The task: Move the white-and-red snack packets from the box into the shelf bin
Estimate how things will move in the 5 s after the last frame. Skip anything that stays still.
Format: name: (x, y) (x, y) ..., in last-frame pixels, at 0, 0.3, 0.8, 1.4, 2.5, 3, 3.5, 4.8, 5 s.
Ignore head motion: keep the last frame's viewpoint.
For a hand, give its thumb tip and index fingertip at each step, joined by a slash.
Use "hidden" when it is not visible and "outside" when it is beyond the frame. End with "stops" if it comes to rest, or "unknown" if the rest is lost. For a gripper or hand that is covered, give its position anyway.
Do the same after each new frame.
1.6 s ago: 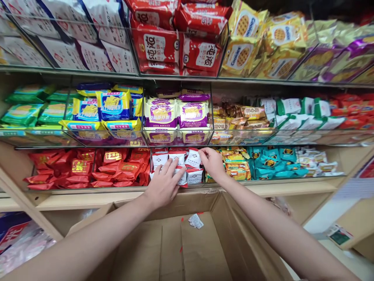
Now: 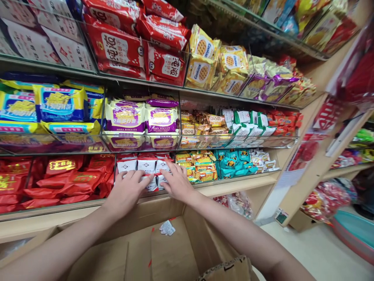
white-and-red snack packet: hidden hidden hidden hidden hidden hidden (109, 240) (139, 178) (149, 167)

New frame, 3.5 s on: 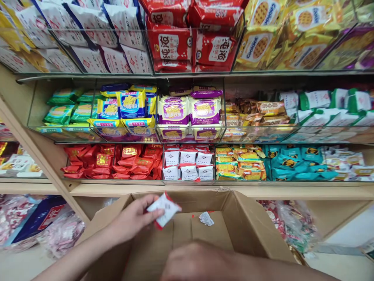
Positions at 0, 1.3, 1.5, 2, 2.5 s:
white-and-red snack packet: (164, 209) (186, 163) (195, 154) (176, 158) (172, 156)
left hand: (164, 215)/(165, 213) (186, 169)/(183, 168) (193, 162)/(192, 161) (178, 157)/(176, 157) (170, 157)/(168, 149)
right hand: (169, 280)/outside (197, 174)/(192, 175) (205, 165)/(200, 165) (186, 167)/(184, 168) (186, 169)/(184, 166)

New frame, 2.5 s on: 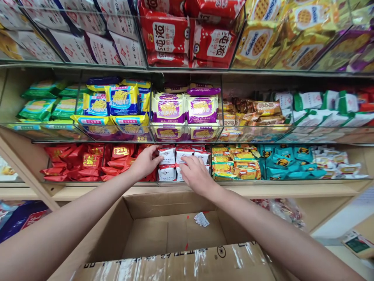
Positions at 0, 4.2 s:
right hand: (182, 170)/(180, 166) (208, 160)/(211, 159)

